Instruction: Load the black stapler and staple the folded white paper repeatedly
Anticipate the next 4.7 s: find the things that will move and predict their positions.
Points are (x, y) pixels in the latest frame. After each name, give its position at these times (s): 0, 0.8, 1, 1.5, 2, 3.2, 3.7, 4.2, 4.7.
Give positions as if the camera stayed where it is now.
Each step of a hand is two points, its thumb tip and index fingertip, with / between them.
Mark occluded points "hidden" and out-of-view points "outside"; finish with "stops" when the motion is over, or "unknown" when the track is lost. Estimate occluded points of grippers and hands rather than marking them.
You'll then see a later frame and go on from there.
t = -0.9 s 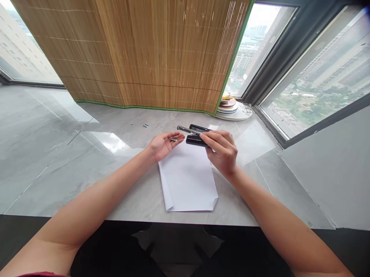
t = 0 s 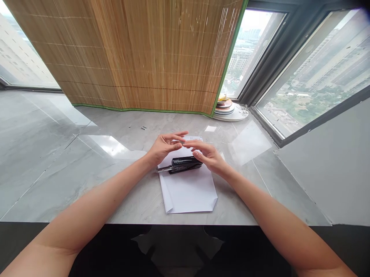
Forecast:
black stapler: (184, 165) (184, 165) (184, 165) (185, 164) (193, 147) (193, 148) (201, 145) (193, 154) (217, 137)
small strip of staples: (192, 139) (212, 131) stops
small strip of staples: (143, 128) (143, 130) (145, 124) (158, 128) hidden hidden hidden hidden hidden
left hand: (185, 146)/(186, 142) (145, 132)/(147, 132) (149, 126)/(151, 125) (166, 128)/(166, 126) (169, 128)/(171, 126) (182, 150)/(180, 147) (181, 147)/(179, 144) (187, 161)/(185, 148) (174, 143)/(177, 137)
right hand: (192, 153)/(183, 147) (213, 137)/(211, 131) (215, 134)/(212, 131) (189, 164)/(184, 155) (195, 150)/(193, 144) (194, 151)/(192, 144) (202, 147)/(199, 141) (194, 157)/(189, 151) (217, 139)/(215, 132)

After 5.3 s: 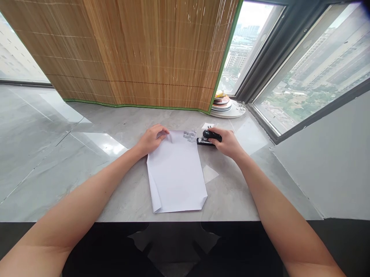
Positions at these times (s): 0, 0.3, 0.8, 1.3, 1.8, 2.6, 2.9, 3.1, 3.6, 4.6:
black stapler: (209, 138) (207, 141) (204, 143) (201, 143) (199, 143) (198, 144) (198, 144) (198, 144) (194, 145) (194, 140)
folded white paper: (176, 171) (176, 176) (167, 179) (169, 180) (179, 183) stops
left hand: (166, 135)/(169, 136) (171, 142)/(174, 141) (184, 160)/(194, 151) (185, 159)/(193, 151) (186, 162)/(197, 154) (186, 162)/(198, 154) (186, 162)/(198, 154) (186, 162)/(198, 154) (185, 162)/(198, 154) (167, 130)/(171, 124)
right hand: (209, 139)/(205, 132) (205, 142)/(200, 137) (202, 143)/(198, 139) (199, 144)/(193, 139) (198, 144)/(189, 137) (196, 145)/(188, 141) (196, 145)/(188, 142) (196, 145)/(188, 142) (196, 146)/(188, 145) (192, 146)/(196, 143)

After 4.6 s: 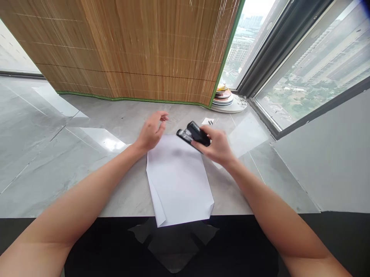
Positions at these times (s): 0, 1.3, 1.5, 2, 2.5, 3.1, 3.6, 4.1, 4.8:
black stapler: (194, 135) (177, 152) (190, 151) (217, 151) (217, 151) (217, 151) (157, 145) (135, 144) (135, 143)
folded white paper: (179, 179) (180, 178) (193, 176) (217, 172) (217, 172) (217, 172) (155, 167) (133, 166) (135, 164)
small strip of staples: (210, 122) (210, 122) (210, 122) (210, 122) (210, 122) (207, 123) (171, 121) (131, 118) (131, 118)
left hand: (166, 125)/(171, 118) (147, 120)/(150, 119) (147, 120)/(150, 120) (149, 118)/(151, 120) (148, 119)/(150, 119) (146, 117)/(147, 118) (52, 109)/(60, 122) (56, 104)/(66, 120) (66, 104)/(71, 118)
right hand: (193, 141)/(197, 138) (178, 161)/(170, 148) (193, 161)/(185, 149) (236, 129)/(239, 138) (233, 134)/(238, 140) (210, 135)/(205, 126) (160, 131)/(152, 123) (148, 127)/(137, 122) (218, 128)/(217, 129)

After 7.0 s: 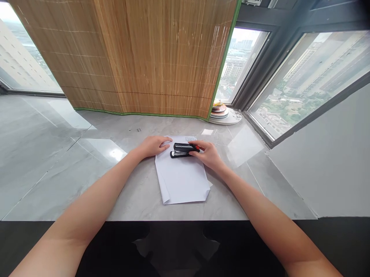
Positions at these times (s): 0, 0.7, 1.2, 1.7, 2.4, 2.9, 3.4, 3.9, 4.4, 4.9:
black stapler: (185, 150) (185, 151) (184, 150) (189, 141) (188, 144) (184, 151) stops
small strip of staples: (139, 129) (139, 129) (139, 129) (139, 129) (139, 129) (139, 129) (139, 129) (139, 131) (139, 132) (145, 125)
small strip of staples: hidden hidden hidden hidden (171, 142) (169, 131) (180, 143) (200, 133) (209, 134) (210, 132)
left hand: (168, 146)/(171, 142) (171, 159)/(166, 152) (170, 160)/(167, 152) (164, 125)/(171, 137) (171, 140)/(173, 142) (171, 133)/(170, 132) (181, 145)/(179, 143) (155, 127)/(155, 125) (139, 134)/(141, 133) (153, 126)/(151, 125)
right hand: (190, 152)/(188, 144) (203, 145)/(212, 150) (193, 146)/(192, 144) (197, 144)/(192, 142) (195, 148)/(185, 149) (187, 156)/(187, 150) (190, 147)/(187, 143) (204, 139)/(199, 137) (210, 142)/(207, 135) (210, 142)/(206, 137)

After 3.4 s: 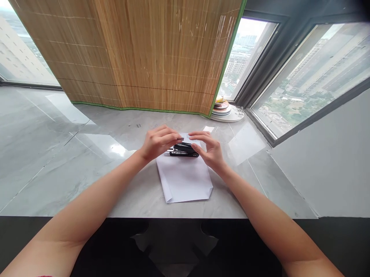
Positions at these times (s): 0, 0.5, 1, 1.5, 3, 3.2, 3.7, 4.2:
black stapler: (183, 150) (183, 150) (183, 150) (183, 150) (190, 142) (190, 143) (193, 143) (188, 149)
small strip of staples: (138, 125) (138, 126) (138, 127) (144, 120) hidden hidden hidden hidden
small strip of staples: (182, 139) (201, 129) (210, 131) stops
left hand: (181, 141)/(179, 140) (154, 123)/(154, 120) (138, 130)/(141, 129) (153, 121)/(150, 121) (174, 141)/(179, 142) (174, 142)/(179, 144) (174, 143)/(177, 143) (180, 151)/(185, 143)
right hand: (191, 144)/(188, 140) (205, 136)/(200, 133) (211, 140)/(208, 132) (211, 139)/(207, 135) (193, 145)/(190, 138) (193, 146)/(189, 138) (196, 145)/(193, 138) (192, 151)/(187, 144)

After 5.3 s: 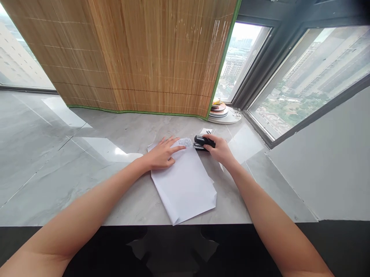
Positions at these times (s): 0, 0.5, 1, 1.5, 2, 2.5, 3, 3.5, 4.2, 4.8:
black stapler: (204, 143) (198, 145) (196, 145) (195, 146) (194, 146) (201, 140) (205, 140) (196, 142) (182, 158) (182, 158)
folded white paper: (183, 179) (177, 183) (176, 183) (176, 183) (176, 183) (176, 183) (176, 183) (186, 183) stops
left hand: (171, 157)/(185, 149) (176, 159)/(192, 155) (176, 160)/(193, 155) (177, 161)/(194, 155) (177, 162)/(194, 154) (176, 161)/(192, 154) (173, 160)/(188, 149) (169, 144)/(175, 135) (169, 144)/(169, 142) (157, 128)/(153, 135)
right hand: (205, 145)/(200, 138) (197, 145)/(189, 139) (196, 146)/(187, 141) (195, 147)/(187, 141) (195, 147)/(187, 143) (202, 143)/(195, 136) (204, 143)/(202, 133) (195, 146)/(194, 136) (210, 132)/(208, 141) (200, 138)/(198, 142)

